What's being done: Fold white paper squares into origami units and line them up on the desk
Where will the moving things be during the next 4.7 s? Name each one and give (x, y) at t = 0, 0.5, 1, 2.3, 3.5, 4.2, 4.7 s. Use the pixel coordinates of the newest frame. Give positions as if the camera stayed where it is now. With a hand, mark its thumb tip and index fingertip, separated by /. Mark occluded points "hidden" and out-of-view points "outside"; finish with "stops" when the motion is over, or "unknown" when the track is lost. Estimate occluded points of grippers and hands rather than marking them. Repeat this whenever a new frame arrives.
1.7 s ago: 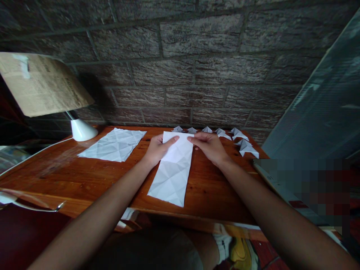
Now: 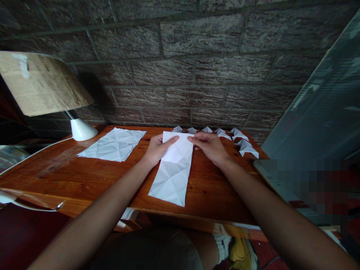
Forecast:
creased white paper sheet: (174, 167) (174, 165) (175, 164) (189, 142) (186, 150) (182, 147) (189, 140)
left hand: (179, 138)/(178, 138) (173, 131)/(176, 139) (168, 128)/(173, 134) (181, 139)/(181, 146) (184, 147)/(186, 143) (182, 143)/(184, 142) (183, 144)/(182, 135)
right hand: (187, 138)/(188, 140) (188, 137)/(189, 140) (188, 135)/(190, 138) (208, 121)/(210, 128) (203, 126)/(206, 132) (190, 144)/(188, 144) (194, 137)/(194, 137)

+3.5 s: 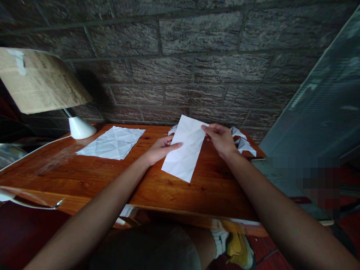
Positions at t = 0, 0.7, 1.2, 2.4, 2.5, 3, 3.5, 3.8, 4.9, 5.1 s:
creased white paper sheet: (185, 148) (181, 145) (188, 138) (189, 143) (187, 140) (187, 135) (186, 144) (187, 154) (186, 168) (186, 167)
left hand: (183, 145)/(185, 141) (181, 141)/(183, 140) (182, 142)/(181, 134) (185, 145)/(186, 141) (183, 143)/(184, 140) (183, 138)/(182, 139) (179, 135)/(178, 140) (183, 138)/(182, 140) (181, 138)/(181, 146) (186, 144)/(185, 146)
right hand: (202, 125)/(205, 130) (189, 142)/(187, 142) (193, 136)/(193, 135) (195, 132)/(195, 130) (193, 133)/(193, 132) (191, 135)/(191, 135) (190, 142)/(189, 141) (189, 140)/(186, 140) stops

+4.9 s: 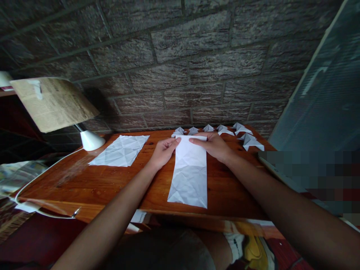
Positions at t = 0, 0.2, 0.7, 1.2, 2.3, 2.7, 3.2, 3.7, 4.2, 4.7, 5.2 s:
creased white paper sheet: (190, 170) (190, 168) (190, 168) (192, 168) (186, 159) (185, 155) (188, 150) (187, 147) (186, 140) (182, 132) (179, 130)
left hand: (182, 139)/(183, 147) (187, 145)/(188, 148) (188, 147)/(189, 147) (188, 146)/(189, 148) (187, 144)/(187, 148) (184, 140)/(184, 146) (187, 145)/(187, 145) (183, 140)/(184, 145) (183, 141)/(184, 144) (180, 139)/(181, 142) (176, 136)/(178, 140)
right hand: (190, 139)/(188, 140) (190, 138)/(189, 139) (190, 139)/(189, 138) (190, 139)/(190, 138) (196, 128)/(194, 126) (190, 139)/(188, 138) (192, 134)/(191, 133) (188, 143)/(188, 144) (188, 142)/(188, 144) (185, 150)/(187, 153) (185, 153)/(189, 157)

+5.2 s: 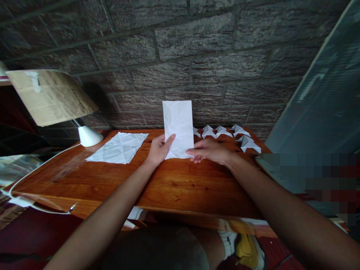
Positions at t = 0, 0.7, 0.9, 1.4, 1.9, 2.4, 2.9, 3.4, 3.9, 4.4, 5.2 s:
creased white paper sheet: (179, 130) (175, 127) (175, 127) (174, 128) (184, 148) (185, 156) (188, 160) (189, 159) (183, 154) (182, 154) (181, 145)
left hand: (175, 136)/(177, 139) (173, 133)/(175, 135) (172, 133)/(174, 135) (172, 132)/(173, 136) (177, 137)/(178, 145) (180, 138)/(182, 143) (183, 140)/(183, 147) (184, 142)/(186, 150) (179, 137)/(179, 145) (177, 137)/(178, 144) (179, 137)/(180, 140)
right hand: (184, 153)/(188, 156) (186, 153)/(187, 154) (185, 154)/(189, 156) (185, 150)/(188, 155) (188, 141)/(187, 145) (188, 141)/(187, 141) (191, 136)/(190, 137) (191, 136)/(190, 137) (199, 124)/(193, 133) (200, 123)/(192, 125) (186, 144)/(185, 146)

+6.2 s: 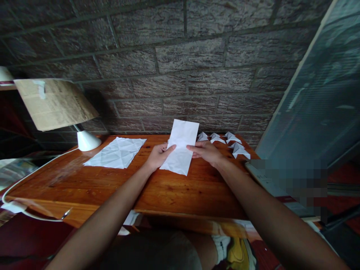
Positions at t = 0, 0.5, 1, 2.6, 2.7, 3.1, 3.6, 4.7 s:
left hand: (177, 146)/(178, 150) (172, 141)/(176, 146) (172, 142)/(174, 142) (182, 152)/(181, 148) (180, 150)/(178, 146) (169, 143)/(166, 140) (173, 146)/(169, 141) (176, 147)/(168, 132)
right hand: (186, 147)/(186, 149) (187, 146)/(187, 148) (189, 144)/(190, 140) (172, 156)/(176, 137) (178, 149)/(177, 140) (194, 141)/(194, 140) (191, 144)/(192, 141) (186, 144)/(186, 140)

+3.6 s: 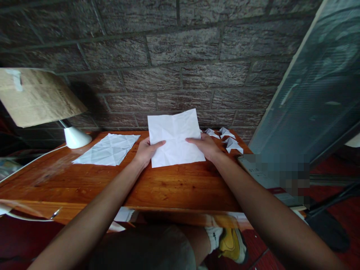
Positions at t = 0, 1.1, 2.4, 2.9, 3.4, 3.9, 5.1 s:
creased white paper sheet: (176, 140) (177, 144) (175, 160) (171, 163) (169, 164) (169, 165) (175, 170)
left hand: (166, 142)/(163, 136) (170, 143)/(162, 127) (174, 152)/(174, 151) (170, 151)/(172, 146) (171, 150)/(173, 151) (170, 144)/(170, 154) (176, 149)/(177, 156)
right hand: (185, 139)/(186, 136) (179, 139)/(180, 135) (188, 149)/(185, 144) (188, 147)/(185, 145) (188, 156)/(183, 150) (186, 154)/(185, 151) (183, 139)/(186, 145)

